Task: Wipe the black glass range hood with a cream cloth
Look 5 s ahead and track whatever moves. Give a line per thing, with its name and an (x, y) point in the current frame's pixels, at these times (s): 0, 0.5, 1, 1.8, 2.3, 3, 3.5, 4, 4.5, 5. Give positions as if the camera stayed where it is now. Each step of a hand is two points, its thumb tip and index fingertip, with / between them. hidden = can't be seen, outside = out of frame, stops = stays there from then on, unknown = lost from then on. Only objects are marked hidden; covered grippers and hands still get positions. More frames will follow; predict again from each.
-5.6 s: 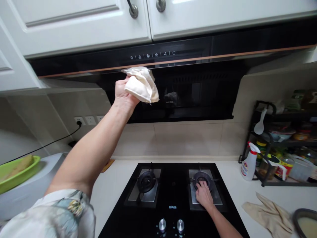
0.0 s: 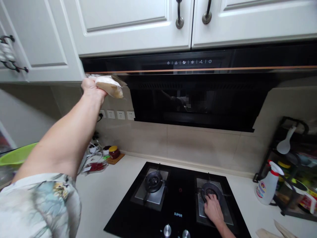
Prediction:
cream cloth: (110, 85) (129, 86) (158, 104) (224, 145) (202, 113) (175, 73) (316, 65) (283, 67) (173, 70) (112, 73)
left hand: (96, 76)/(98, 67) (119, 72)/(115, 70) unknown
right hand: (207, 203)/(204, 197) (207, 204)/(204, 197) (206, 203)/(203, 196) (202, 144)/(205, 136) unknown

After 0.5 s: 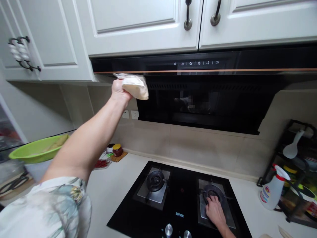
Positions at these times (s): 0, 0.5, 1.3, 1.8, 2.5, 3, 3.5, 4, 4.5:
cream cloth: (135, 86) (163, 104) (229, 146) (208, 114) (180, 73) outside (292, 68) (179, 70) (119, 73)
right hand: (208, 205)/(206, 199) (208, 205)/(204, 197) (206, 145)/(209, 137) unknown

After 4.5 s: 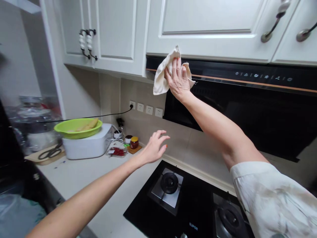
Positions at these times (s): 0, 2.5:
cream cloth: (167, 73) outside
left hand: (164, 145)/(170, 139) (203, 79)/(201, 57)
right hand: (168, 79)/(164, 68) outside

